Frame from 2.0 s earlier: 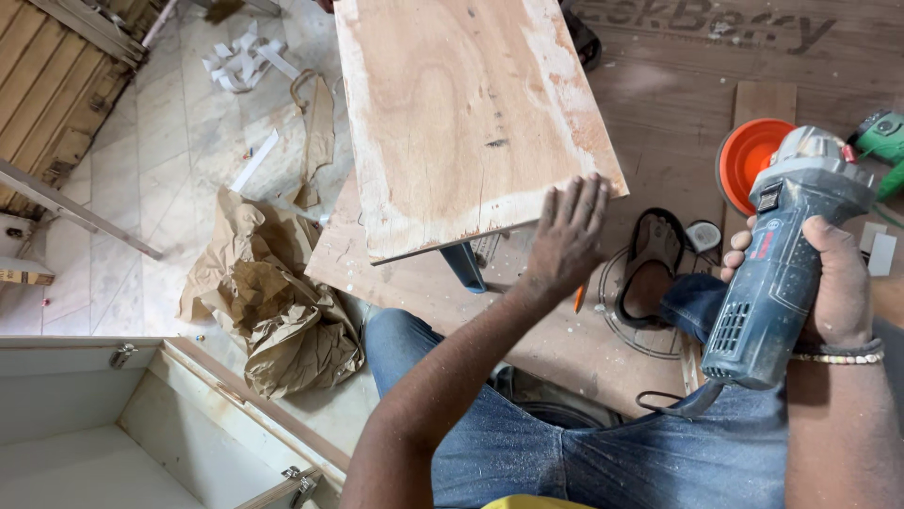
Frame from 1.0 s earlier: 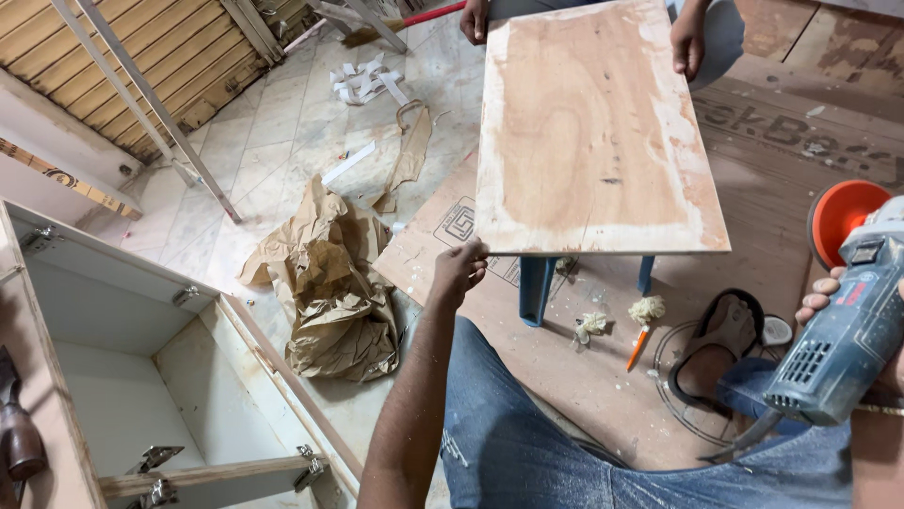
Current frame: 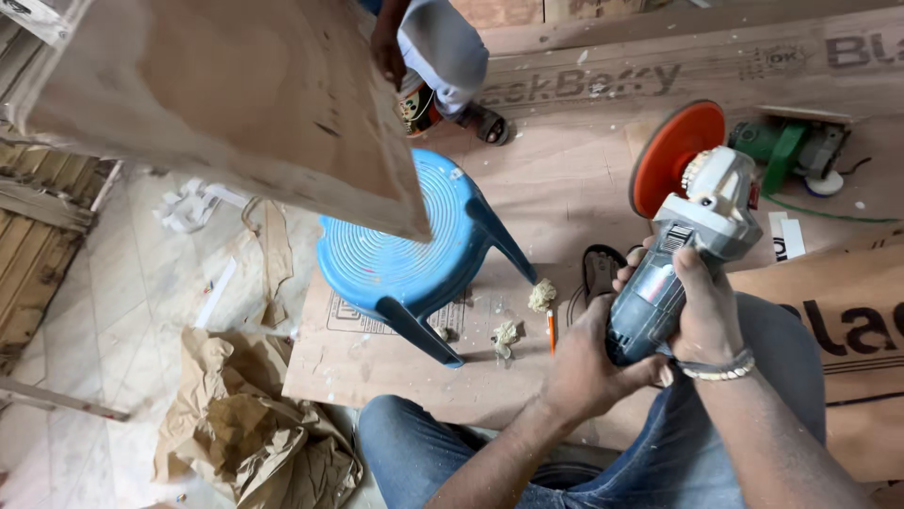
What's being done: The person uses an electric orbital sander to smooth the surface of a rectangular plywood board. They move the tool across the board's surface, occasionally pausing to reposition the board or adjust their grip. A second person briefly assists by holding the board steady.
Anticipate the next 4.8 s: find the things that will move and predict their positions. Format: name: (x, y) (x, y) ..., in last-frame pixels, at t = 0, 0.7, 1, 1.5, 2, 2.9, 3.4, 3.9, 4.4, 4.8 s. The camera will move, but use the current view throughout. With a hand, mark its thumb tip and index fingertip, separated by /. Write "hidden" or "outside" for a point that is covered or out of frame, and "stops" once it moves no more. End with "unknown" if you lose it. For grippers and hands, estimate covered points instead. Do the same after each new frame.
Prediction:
blue-grey electric sander with orange disc: (681, 243) (642, 262) (591, 280) (564, 322) (497, 246) (555, 98) (785, 123) outside outside outside
left hand: (666, 370)/(622, 310) (608, 378)/(593, 335) (569, 382)/(563, 344) (556, 415)/(540, 361) (494, 321)/(475, 285) (571, 178)/(535, 150) (747, 246)/(717, 191) (785, 421)/(803, 354) (768, 411)/(760, 366) (797, 387)/(793, 341)
right hand: (673, 261)/(650, 240) (647, 272)/(625, 241) (606, 291)/(566, 267) (559, 391)/(557, 360) (705, 249)/(702, 234) (713, 258)/(720, 239) (713, 334)/(728, 301) (817, 372)/(789, 360) outside outside

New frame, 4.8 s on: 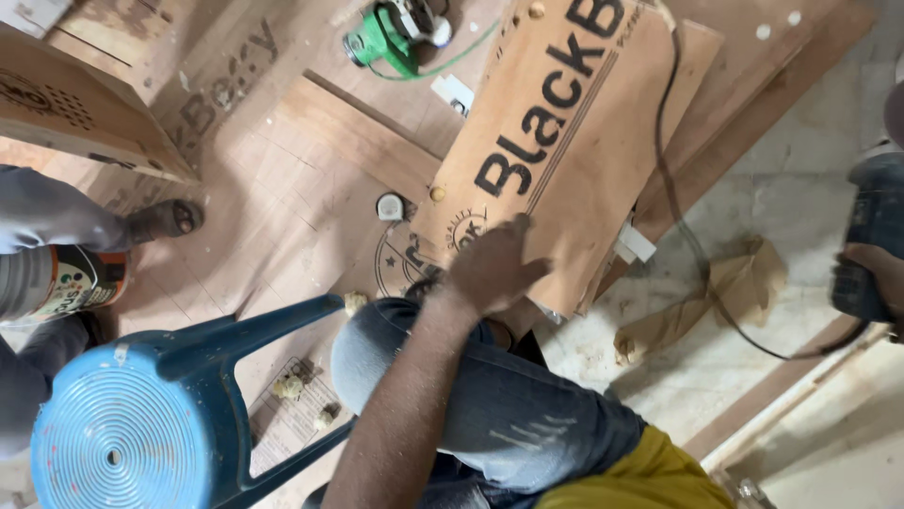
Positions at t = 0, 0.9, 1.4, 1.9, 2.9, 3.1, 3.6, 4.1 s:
blue-grey electric sander with orange disc: (879, 212) (657, 229) (659, 218) (661, 208) (637, 208) (633, 210) (623, 234) (623, 234)
plywood board printed with BlackB: (554, 141) (555, 171) (572, 191) (521, 165) (490, 141) (482, 135) (486, 159) (389, 119)
left hand: (553, 267)/(527, 225) (430, 251)/(417, 246) (456, 252)/(453, 252) (361, 229)/(358, 226) (365, 162)/(365, 179) (352, 164)/(354, 183) (358, 161)/(330, 175) (151, 253)/(144, 266)
right hand: (820, 264)/(828, 260) (680, 263)/(674, 258) (646, 244)/(644, 243) (665, 260)/(656, 256) (607, 253)/(619, 253) (602, 256)/(628, 255) (567, 182)/(556, 183) (479, 153)/(468, 144)

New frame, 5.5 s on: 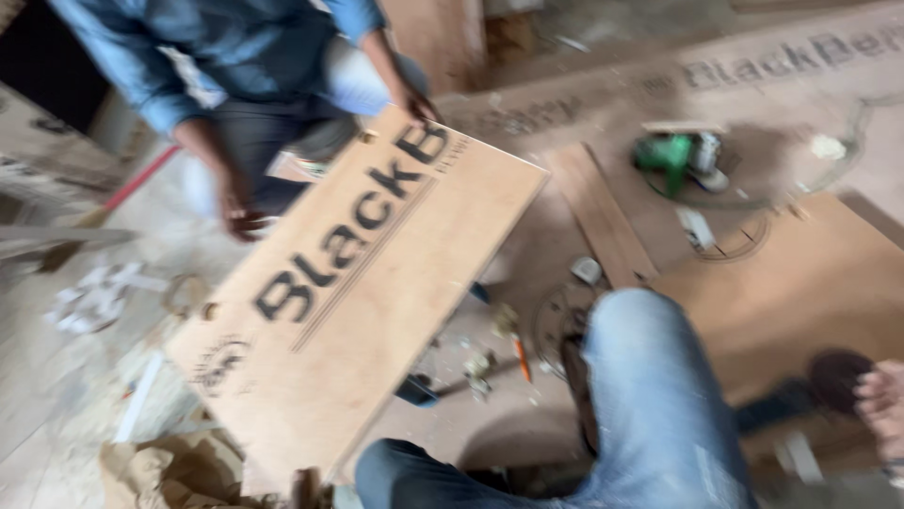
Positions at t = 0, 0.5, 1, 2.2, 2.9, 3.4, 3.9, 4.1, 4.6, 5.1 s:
blue-grey electric sander with orange disc: (805, 396) (756, 359) (761, 330) (486, 317) (446, 346) (403, 385) (357, 428) (421, 373) (442, 337) (282, 428)
plywood board printed with BlackB: (360, 297) (312, 252) (337, 267) stops
left hand: (292, 445)/(305, 454) (330, 436)/(337, 442) (573, 410)/(565, 400) (617, 381)/(571, 339) (557, 436)/(520, 377) (427, 473)/(397, 440) (473, 473)/(450, 427) (507, 466)/(496, 406) (539, 400)/(481, 369) (435, 471)/(409, 415)
right hand: (823, 306)/(802, 305) (716, 357)/(741, 376) (724, 284)/(725, 289) (696, 491)/(690, 481) outside (619, 230)/(607, 237) (533, 403)/(483, 355) (448, 370)/(426, 380) (478, 303)/(463, 321) (331, 407)/(312, 399)

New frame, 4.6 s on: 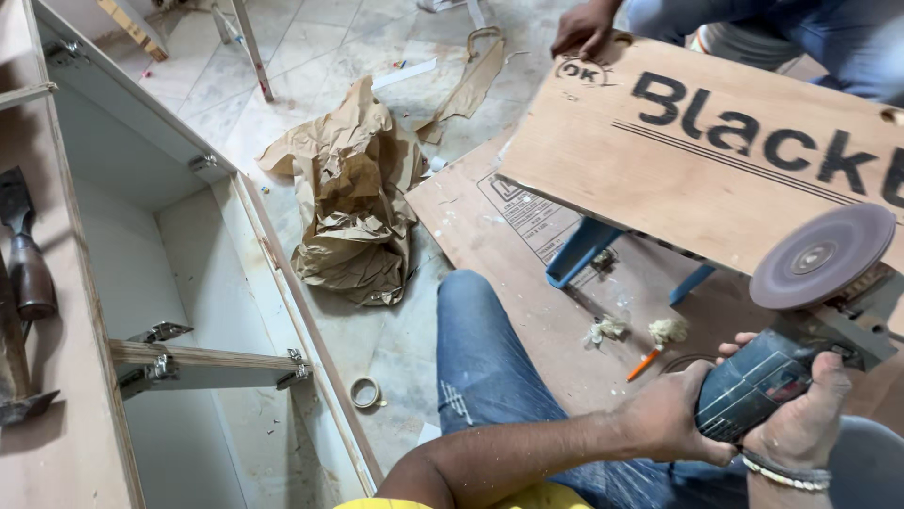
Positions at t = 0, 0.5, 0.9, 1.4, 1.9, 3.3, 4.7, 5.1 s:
blue-grey electric sander with orange disc: (798, 339) (654, 240) (551, 210) (501, 210) (498, 222) (500, 251) (579, 297) (554, 309)
left hand: (733, 461)/(709, 380) (627, 376)/(630, 322) (542, 307)/(543, 282) (506, 279)/(509, 268) (498, 285)/(502, 275) (505, 312)/(508, 296) (561, 358)/(564, 350) (549, 375)/(557, 368)
right hand: (836, 362)/(763, 344) (663, 254)/(623, 227) (531, 238)/(532, 234) (480, 217)/(483, 220) (475, 227)/(478, 236) (478, 265)/(483, 265) (549, 308)/(556, 306) (534, 312)/(543, 313)

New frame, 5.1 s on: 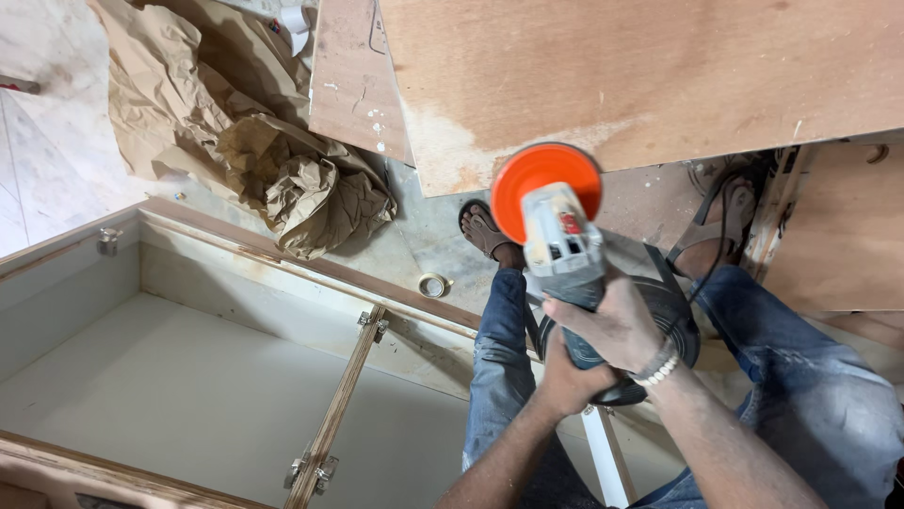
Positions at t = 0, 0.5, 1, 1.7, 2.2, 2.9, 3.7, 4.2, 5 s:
blue-grey electric sander with orange disc: (565, 254) (649, 259) (693, 264) (731, 279) (780, 280) (861, 377) (758, 273) (590, 165) (582, 219)
left hand: (619, 369)/(617, 331) (690, 387)/(679, 340) (720, 399)/(709, 354) (746, 411)/(734, 368) (772, 417)/(757, 377) (550, 204)/(553, 202) (418, 115)/(430, 104) (613, 317)/(586, 262) (614, 346)/(587, 293)
right hand: (548, 307)/(555, 271) (629, 314)/(632, 287) (667, 319)/(669, 293) (705, 325)/(704, 303) (751, 325)/(753, 295) (886, 393)/(860, 362) (724, 329)/(728, 279) (559, 216)/(557, 198) (558, 273)/(562, 251)

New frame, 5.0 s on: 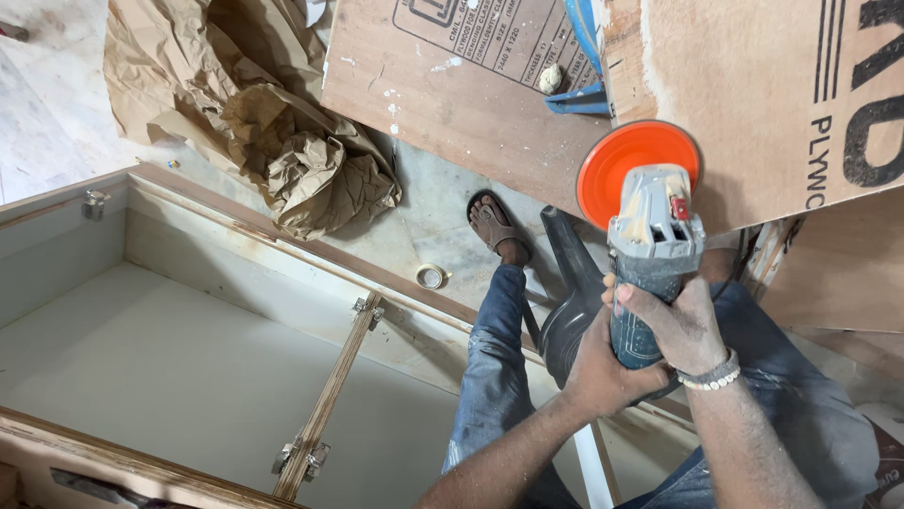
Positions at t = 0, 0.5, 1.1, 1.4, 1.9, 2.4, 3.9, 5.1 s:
blue-grey electric sander with orange disc: (653, 238) (661, 280) (740, 282) (671, 304) (762, 290) (686, 296) (812, 296) (761, 304)
left hand: (673, 370)/(642, 312) (685, 406)/(659, 349) (744, 416)/(705, 347) (708, 422)/(680, 362) (778, 418)/(737, 356) (719, 421)/(703, 386) (793, 421)/(754, 356) (774, 422)/(739, 368)
right hand: (623, 290)/(624, 267) (633, 334)/(635, 304) (705, 336)/(703, 301) (646, 357)/(647, 335) (728, 340)/(731, 304) (662, 353)/(670, 311) (775, 335)/(778, 301) (736, 347)/(734, 327)

